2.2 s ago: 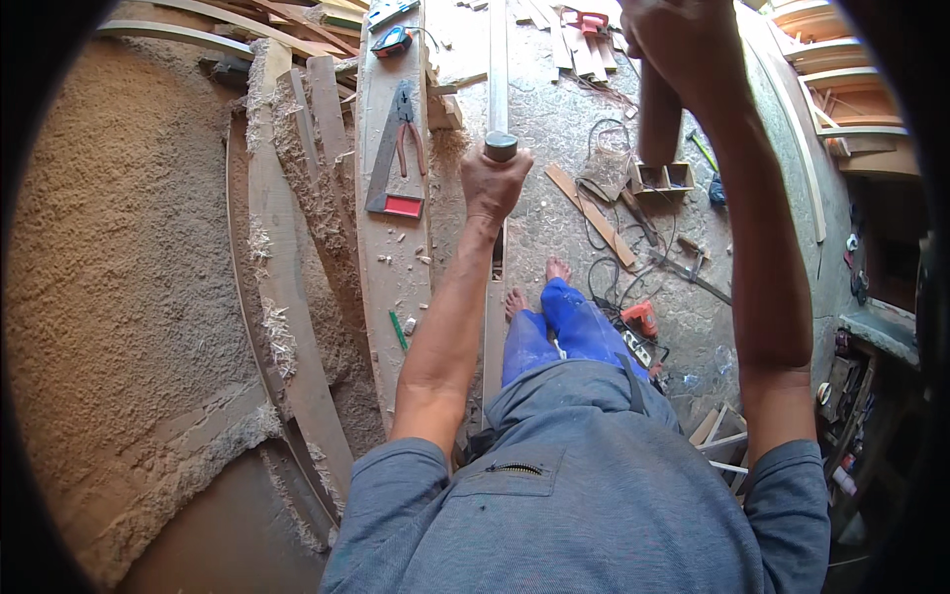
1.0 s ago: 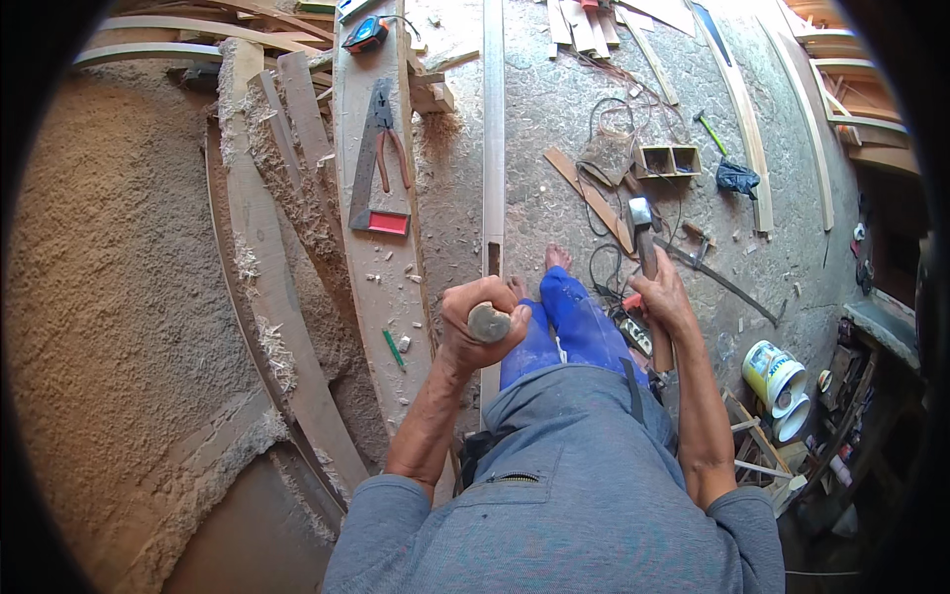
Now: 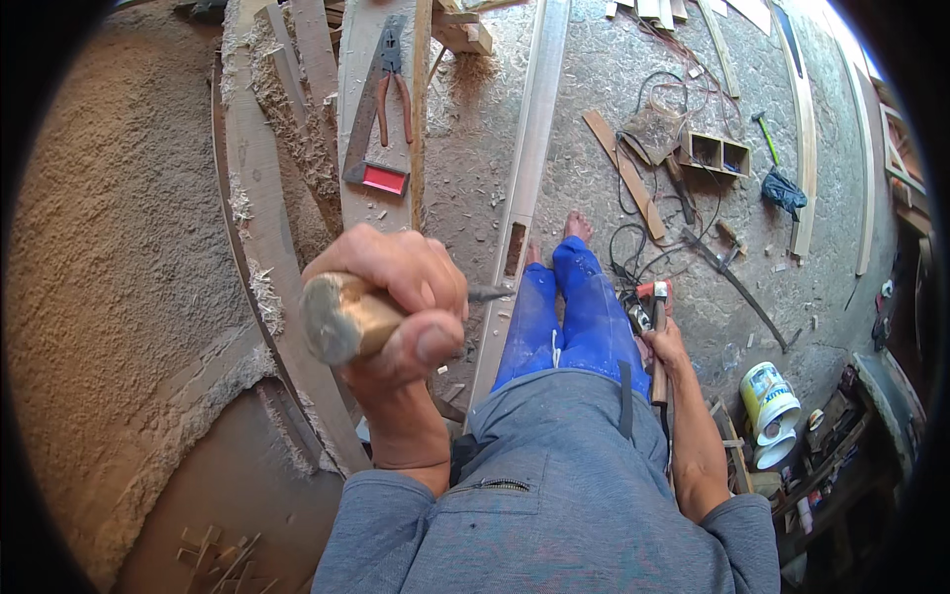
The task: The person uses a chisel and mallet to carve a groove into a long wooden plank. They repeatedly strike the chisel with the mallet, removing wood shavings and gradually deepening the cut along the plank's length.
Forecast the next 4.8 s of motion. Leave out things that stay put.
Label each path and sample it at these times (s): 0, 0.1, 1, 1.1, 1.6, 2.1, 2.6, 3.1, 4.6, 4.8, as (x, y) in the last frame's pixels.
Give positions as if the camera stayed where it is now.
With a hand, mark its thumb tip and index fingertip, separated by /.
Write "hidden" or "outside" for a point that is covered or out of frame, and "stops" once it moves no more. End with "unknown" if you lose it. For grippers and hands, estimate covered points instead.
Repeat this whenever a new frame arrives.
wooden-handled chisel: (371, 312) (364, 280) (438, 228) (444, 221) (579, 322) (534, 357) (472, 307) (425, 262) (502, 192) (508, 162)
hatchet-like mallet with wooden handle: (659, 330) (658, 322) (651, 337) (653, 337) (657, 335) (656, 327) (655, 319) (643, 335) (590, 321) (621, 258)
left hand: (476, 344)/(435, 309) (460, 265)/(417, 256) (514, 218)/(475, 222) (517, 213)/(479, 218) (615, 328)/(582, 312) (565, 364)/(548, 346) (521, 319)/(489, 306) (498, 251)/(460, 261) (560, 206)/(545, 194) (554, 180)/(538, 176)
right hand: (643, 333)/(648, 327) (642, 330)/(648, 323) (632, 348)/(638, 347) (634, 350)/(639, 348) (641, 349)/(643, 344) (649, 341)/(657, 329) (640, 333)/(648, 322) (630, 348)/(637, 345) (603, 369)/(611, 293) (611, 337)/(623, 241)

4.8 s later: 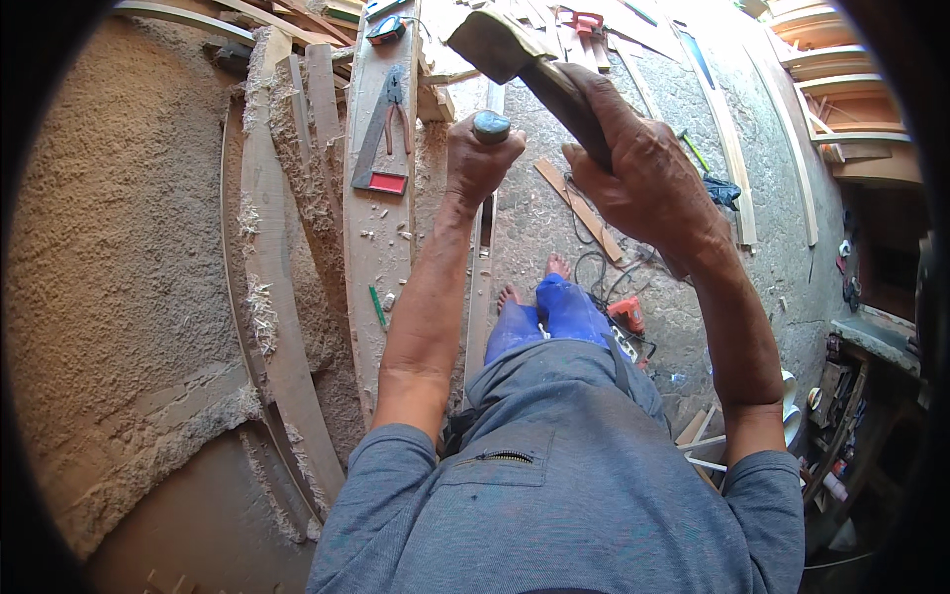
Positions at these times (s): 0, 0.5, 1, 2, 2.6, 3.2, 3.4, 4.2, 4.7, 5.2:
wooden-handled chisel: (490, 131) (485, 123) (503, 158) (513, 132) (513, 115) (512, 110) (509, 126) (522, 164) (503, 122) (516, 117)
hatchet-like mallet with wooden handle: (561, 98) (695, 37) (591, 158) (688, 94) (687, 22) (733, 24) (575, 133) (611, 143) (552, 123) (653, 20)
left hand: (521, 138)/(510, 138) (513, 126)/(506, 128) (530, 154)/(517, 153) (531, 139)/(518, 137) (538, 124)/(528, 127) (530, 118)/(520, 124) (535, 137)/(523, 138) (539, 151)/(526, 157) (529, 132)/(518, 137) (527, 126)/(519, 131)
right hand: (576, 160)/(559, 89) (656, 69)/outside (605, 191)/(595, 129) (674, 30)/outside unknown

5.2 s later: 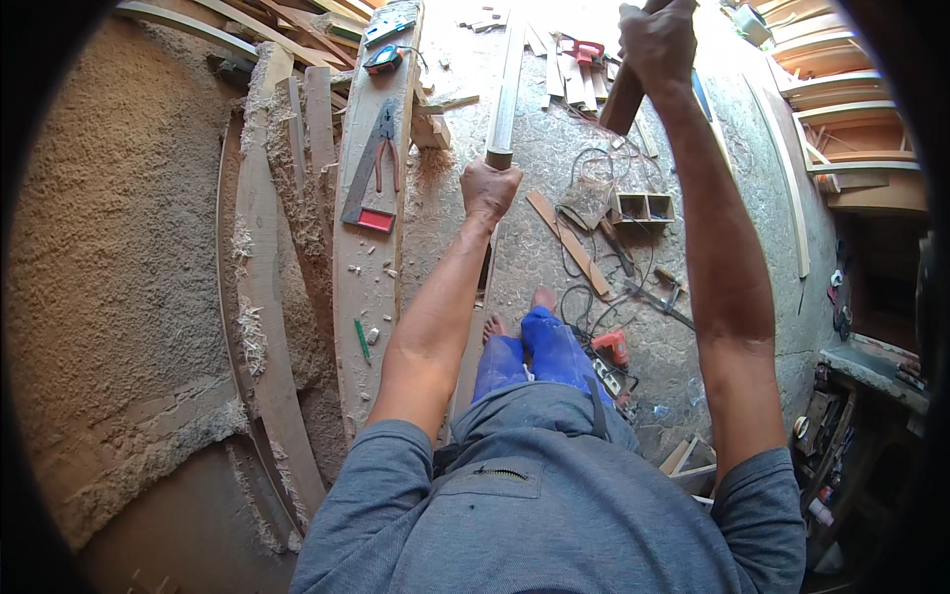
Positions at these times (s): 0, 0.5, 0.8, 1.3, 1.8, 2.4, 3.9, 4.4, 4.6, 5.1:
wooden-handled chisel: (499, 160) (469, 303) (485, 216) (444, 199) (464, 192) hidden (482, 180) (482, 192) (480, 208) (494, 222)
hatchet-like mallet with wooden handle: (635, 67) (638, 219) (623, 320) (610, 373) (612, 351) (546, 253) (562, 208) (547, 207) (592, 175) (566, 235)
left hand: (509, 169)/(502, 174) (499, 282)/(485, 283) (512, 236)/(497, 230) (491, 189)/(471, 196) (501, 192)/(483, 195) (516, 218)/(507, 205) (517, 181)/(507, 177) (521, 191)/(506, 192) (521, 217)/(500, 216) (521, 214)/(514, 202)
right hand: (619, 24)/(630, 5) (618, 242)/(627, 199) (610, 335)/(617, 311) (600, 391)/(609, 380) (602, 368)/(611, 358) (569, 287)/(561, 227) (587, 238)/(571, 187) (571, 237)/(558, 203) (600, 217)/(594, 167) (581, 261)/(567, 213)

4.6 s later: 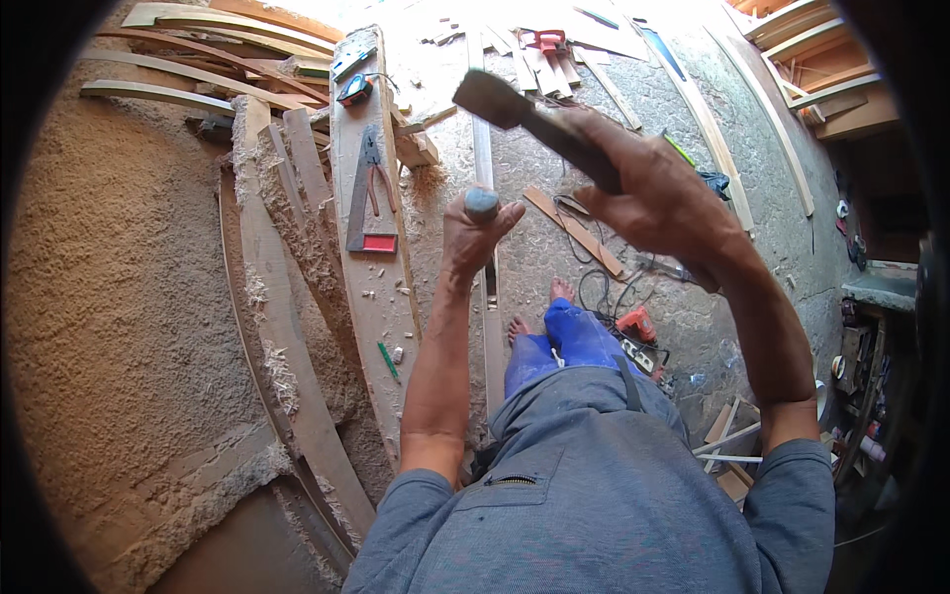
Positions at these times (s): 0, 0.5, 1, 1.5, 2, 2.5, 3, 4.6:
wooden-handled chisel: (479, 206) (496, 217) (484, 169) (488, 156) (474, 168) (479, 235) (479, 310) (479, 175)
hatchet-like mallet with wooden handle: (576, 150) (565, 215) (537, 159) (609, 59) (623, 116) (609, 221) (654, 336) (637, 316)
left hand: (521, 207)/(500, 210) (520, 205)/(511, 195) (515, 174)/(507, 179) (513, 162)/(506, 169) (495, 169)/(487, 172) (500, 209)/(489, 216) (504, 261)/(493, 268) (510, 170)/(493, 175)
right hand: (592, 189)/(576, 143) (585, 237)/(563, 194) (568, 158)/(550, 117) outside (553, 55)/(548, 30) (604, 244)/(603, 203) (640, 346)/(642, 334) (628, 335)/(630, 318)

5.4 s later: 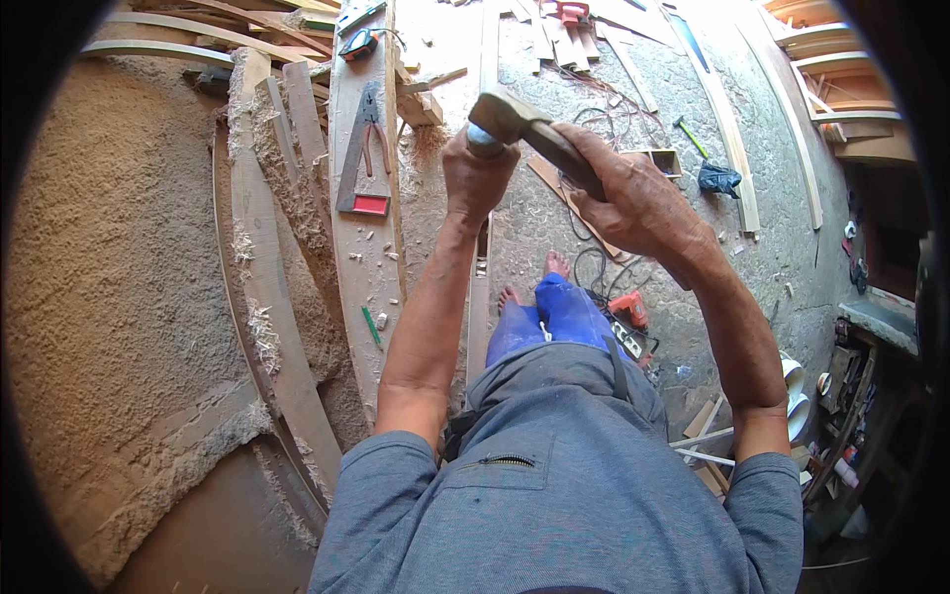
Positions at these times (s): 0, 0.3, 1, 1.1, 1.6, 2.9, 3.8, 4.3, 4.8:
wooden-handled chisel: (482, 143) (477, 98) (480, 127) (481, 128) (490, 144) (487, 160) (479, 126) (479, 131) (475, 244)
hatchet-like mallet with wooden handle: (561, 153) (591, 99) (566, 154) (632, 71) (587, 173) (587, 164) (752, 77) (623, 78) (598, 223)
left hand: (514, 142)/(502, 136) (499, 108)/(493, 109) (509, 137)/(502, 134) (507, 136)/(498, 138) (521, 146)/(506, 146) (519, 157)/(508, 156) (508, 132)/(498, 136) (508, 133)/(496, 140) (504, 214)/(481, 220)
right hand: (581, 192)/(560, 127) (574, 142)/(571, 65) (577, 199)/(559, 130) (606, 123)/(596, 53) (602, 213)/(583, 147) (604, 200)/(590, 137) unknown

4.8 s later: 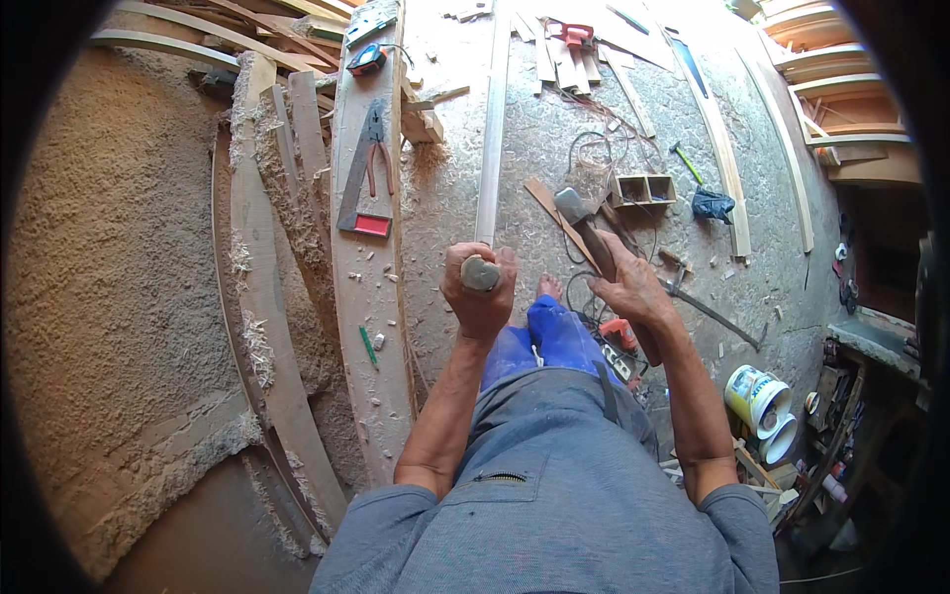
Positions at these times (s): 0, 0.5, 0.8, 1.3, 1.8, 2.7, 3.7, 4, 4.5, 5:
wooden-handled chisel: (479, 273) (482, 153) (480, 199) (429, 188) (433, 180) (483, 173) (483, 176) (483, 157) (471, 168) (492, 150)
hatchet-like mallet with wooden handle: (598, 254) (635, 356) (627, 372) (622, 368) (618, 369) (626, 265) (609, 146) (570, 175) (544, 189) (726, 95)
left hand: (508, 244)/(486, 250) (497, 163)/(493, 163) (507, 206)/(502, 206) (491, 169)/(464, 161) (474, 159)/(457, 169) (512, 173)/(496, 178) (511, 173)/(499, 172) (512, 164)/(499, 160) (509, 164)/(496, 159) (526, 153)/(513, 167)
right hand: (597, 281)/(596, 232) (620, 365)/(624, 349) (614, 381)/(617, 383) (614, 375)/(615, 376) (608, 379)/(615, 375) (609, 293)/(618, 236) (583, 193)/(587, 106) (578, 211)/(571, 154) (579, 224)/(557, 183) unknown

